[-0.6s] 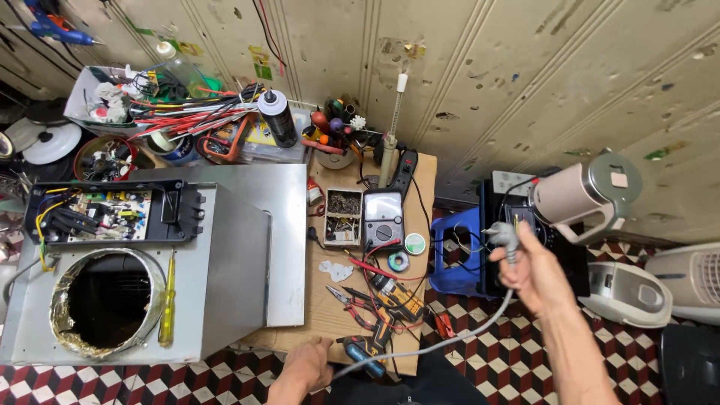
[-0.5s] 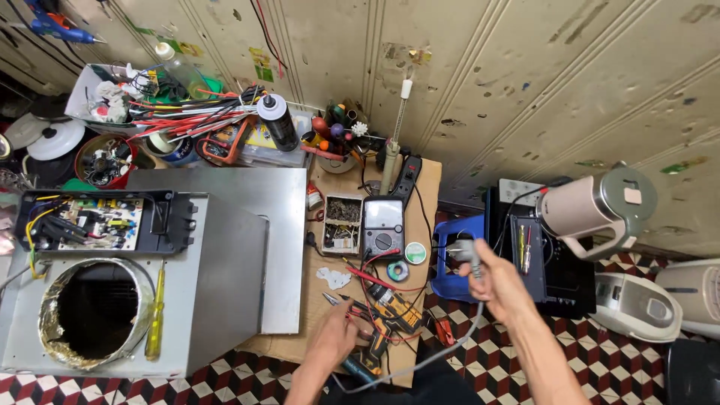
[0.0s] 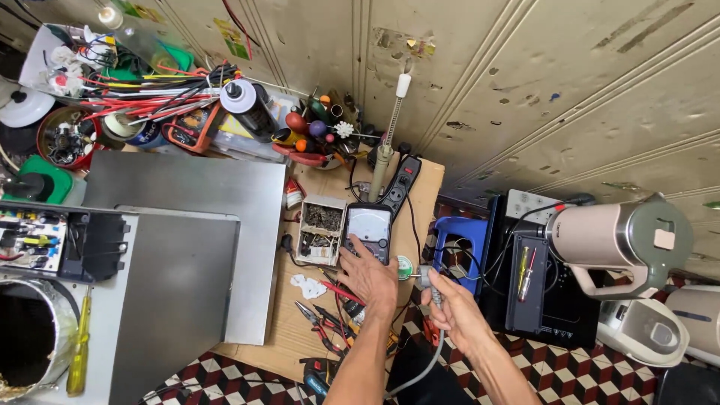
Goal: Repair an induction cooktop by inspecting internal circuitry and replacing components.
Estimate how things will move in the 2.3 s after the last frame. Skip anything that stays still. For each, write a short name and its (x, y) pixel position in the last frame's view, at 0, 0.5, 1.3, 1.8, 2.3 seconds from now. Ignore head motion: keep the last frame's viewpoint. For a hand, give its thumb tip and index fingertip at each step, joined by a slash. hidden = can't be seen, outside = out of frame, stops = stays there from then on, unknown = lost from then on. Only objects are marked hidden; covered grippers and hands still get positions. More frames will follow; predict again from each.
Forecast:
gray power plug with cord: (429, 279) (416, 270) (401, 231) (381, 221) (377, 218)
black analog multimeter: (367, 234) (356, 234) (290, 261) (291, 225) (295, 224)
left hand: (396, 259)/(348, 233) (386, 255)/(337, 234) (324, 288)/(266, 260) (325, 251)/(274, 219) (329, 253)/(279, 219)
right hand: (433, 271)/(424, 283) (425, 261)/(410, 277) (401, 240)/(404, 228) (382, 228)/(387, 211) (380, 227)/(385, 213)

